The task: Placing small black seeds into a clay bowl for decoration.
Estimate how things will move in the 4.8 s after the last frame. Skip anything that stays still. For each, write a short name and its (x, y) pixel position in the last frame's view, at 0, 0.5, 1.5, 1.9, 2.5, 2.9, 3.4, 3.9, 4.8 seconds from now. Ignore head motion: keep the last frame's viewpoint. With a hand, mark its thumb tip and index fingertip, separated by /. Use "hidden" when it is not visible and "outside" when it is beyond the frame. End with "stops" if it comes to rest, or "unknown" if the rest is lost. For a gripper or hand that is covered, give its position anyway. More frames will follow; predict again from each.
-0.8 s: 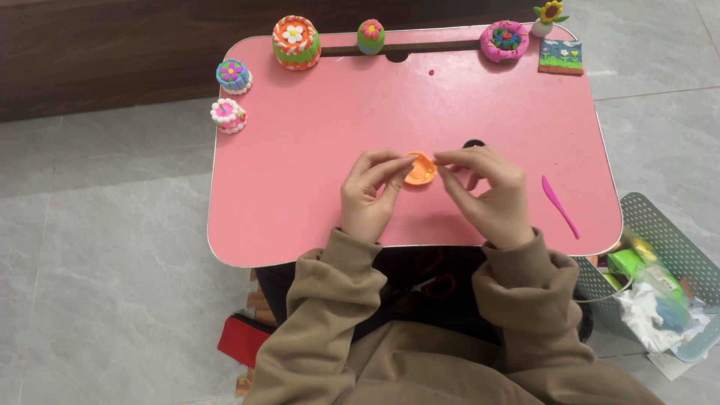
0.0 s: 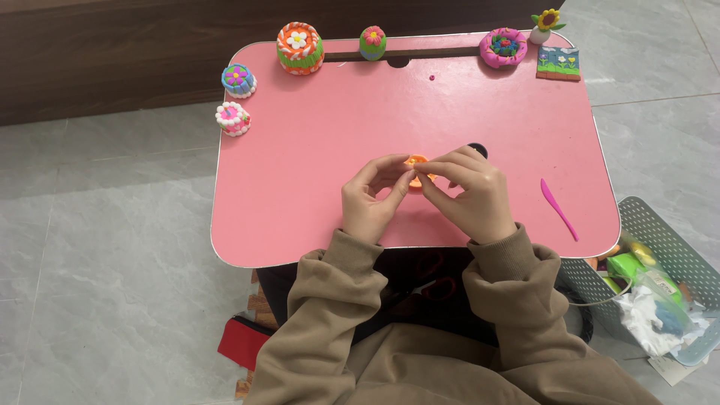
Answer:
left hand: (413, 177)/(407, 155) (408, 177)/(402, 162) (396, 169)/(402, 178) (416, 176)/(415, 173) (405, 167)/(411, 166) (404, 171)/(405, 169) (401, 168)/(402, 165) (408, 170)/(406, 165) (403, 170)/(407, 159)
right hand: (423, 172)/(419, 171) (438, 171)/(432, 162) (429, 177)/(430, 172) (431, 178)/(428, 172) (432, 176)/(426, 171) (434, 176)/(432, 172) (432, 180)/(432, 174) (429, 180)/(434, 174) (435, 185)/(434, 173)

